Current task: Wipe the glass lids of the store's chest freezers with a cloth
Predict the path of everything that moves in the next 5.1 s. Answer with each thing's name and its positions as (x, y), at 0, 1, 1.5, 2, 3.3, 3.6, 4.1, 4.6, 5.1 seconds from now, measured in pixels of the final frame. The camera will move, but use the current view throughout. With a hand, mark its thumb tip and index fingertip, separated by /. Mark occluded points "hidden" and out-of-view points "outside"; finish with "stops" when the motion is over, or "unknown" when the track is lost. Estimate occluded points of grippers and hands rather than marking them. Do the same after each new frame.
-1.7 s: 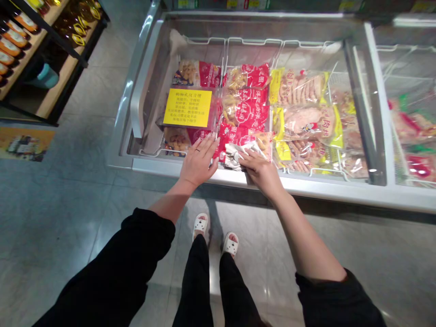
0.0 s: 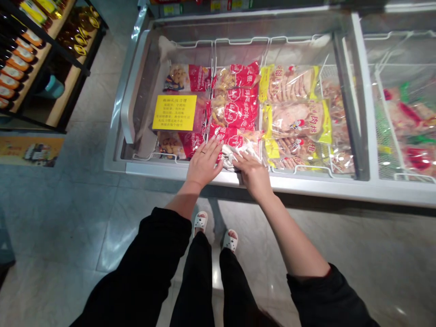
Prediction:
white cloth: (237, 156) (247, 152) (255, 150) (264, 151) (270, 158) (287, 152) (291, 160) (295, 161) (285, 166)
left hand: (220, 159)/(223, 143) (220, 162)/(227, 147) (218, 161)/(225, 144) (218, 161)/(225, 143) (242, 157)/(249, 133) (246, 158)/(252, 138) (246, 160)/(251, 136) (248, 159)/(254, 140) (248, 158)/(250, 137)
right hand: (241, 168)/(227, 164) (248, 164)/(234, 159) (259, 163)/(244, 155) (268, 162)/(254, 156) (273, 168)/(258, 166) (289, 163)/(275, 158) (293, 170)/(279, 168) (297, 172)/(282, 170) (289, 177)/(277, 176)

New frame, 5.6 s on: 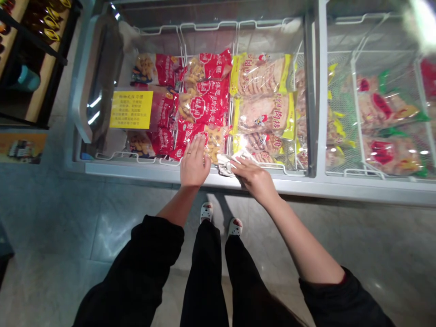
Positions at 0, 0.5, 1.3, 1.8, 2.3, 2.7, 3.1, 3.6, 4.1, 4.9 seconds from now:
white cloth: (233, 163) (237, 162) (266, 162) (266, 165) (269, 167) (273, 158) (277, 155) (291, 156) (296, 159) (280, 160)
left hand: (204, 155)/(206, 134) (204, 156)/(207, 135) (205, 156)/(208, 137) (208, 157)/(213, 138) (244, 159)/(254, 136) (244, 156)/(252, 133) (246, 158)/(254, 138) (244, 159)/(251, 137) stops
right hand: (241, 173)/(228, 172) (241, 171)/(228, 170) (269, 170)/(256, 169) (266, 175)/(254, 174) (270, 176)/(258, 175) (271, 169)/(257, 165) (279, 167)/(264, 161) (293, 168)/(278, 161) (297, 170)/(284, 166) (281, 172)/(267, 167)

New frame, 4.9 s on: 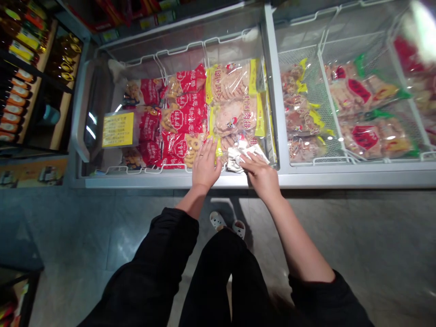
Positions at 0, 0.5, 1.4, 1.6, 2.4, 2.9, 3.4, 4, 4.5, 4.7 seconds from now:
white cloth: (245, 157) (254, 151) (263, 163) (262, 154) (262, 159) (253, 151) (255, 142) (249, 141) (249, 132) (242, 146)
right hand: (249, 168)/(234, 165) (257, 162)/(243, 158) (267, 172)/(254, 171) (267, 166)/(251, 160) (270, 169)/(254, 166) (258, 163)/(244, 160) (258, 152)/(244, 148) (252, 151)/(238, 149) (252, 143)/(240, 139) (246, 156)/(234, 156)

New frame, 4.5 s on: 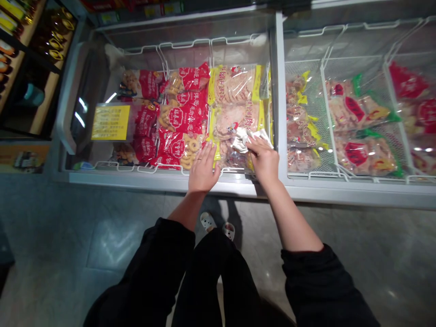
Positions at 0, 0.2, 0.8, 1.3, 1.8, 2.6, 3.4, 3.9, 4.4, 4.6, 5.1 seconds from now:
white cloth: (250, 140) (242, 153) (234, 152) (228, 147) (226, 140) (223, 140) (224, 142) (220, 148) (204, 142) (215, 146) (212, 150)
left hand: (214, 164)/(217, 145) (214, 163)/(216, 145) (215, 164)/(217, 145) (213, 162)/(214, 142) (213, 162)/(213, 143) (215, 164)/(216, 143) (216, 164)/(226, 149) (213, 158)/(228, 148) (201, 153)/(214, 141) (212, 159)/(228, 150) (206, 162)/(222, 150)
right hand: (252, 151)/(240, 146) (244, 164)/(233, 163) (236, 161)/(224, 160) (230, 157)/(216, 155) (228, 151)/(215, 147) (228, 152)/(210, 148) (242, 163)/(253, 145) (233, 163)/(238, 144) (230, 166)/(229, 145) stops

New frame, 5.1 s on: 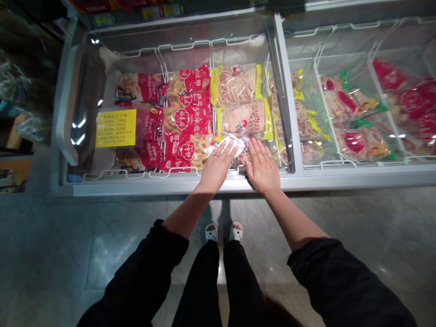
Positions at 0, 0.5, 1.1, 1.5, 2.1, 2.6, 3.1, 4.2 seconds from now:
white cloth: (227, 149) (215, 149) (210, 150) (201, 140) (195, 140) (188, 141) (185, 137) (180, 136)
left hand: (222, 161)/(237, 148) (213, 161)/(226, 146) (208, 164)/(224, 147) (202, 157)/(213, 137) (196, 155)/(207, 138) (185, 156)/(199, 138) (183, 152)/(198, 131) (177, 149)/(192, 131)
right hand: (247, 160)/(248, 141) (248, 162)/(246, 142) (247, 162)/(245, 144) (247, 164)/(244, 142) (225, 161)/(226, 140) (219, 160)/(222, 140) (218, 160)/(220, 140) (198, 160)/(199, 142)

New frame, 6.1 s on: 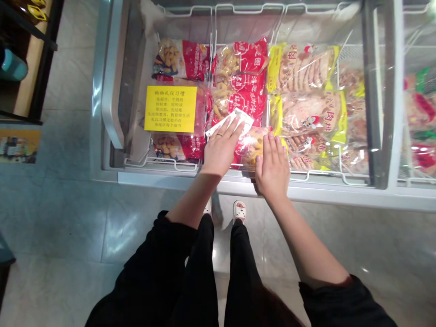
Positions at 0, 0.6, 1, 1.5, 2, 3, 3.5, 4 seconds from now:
white cloth: (230, 126) (215, 128) (215, 132) (209, 135) (206, 140) (190, 134) (191, 137) (185, 136)
left hand: (225, 145)/(248, 120) (209, 148)/(231, 124) (208, 150)/(228, 131) (206, 154)/(222, 135) (164, 156)/(173, 137) (158, 159)/(164, 138) (158, 157)/(155, 135) (158, 157)/(156, 134)
right hand: (259, 157)/(265, 135) (247, 155)/(256, 133) (240, 157)/(246, 135) (235, 159)/(237, 137) (198, 149)/(201, 128) (185, 144)/(182, 124) (186, 147)/(184, 127) (179, 146)/(176, 127)

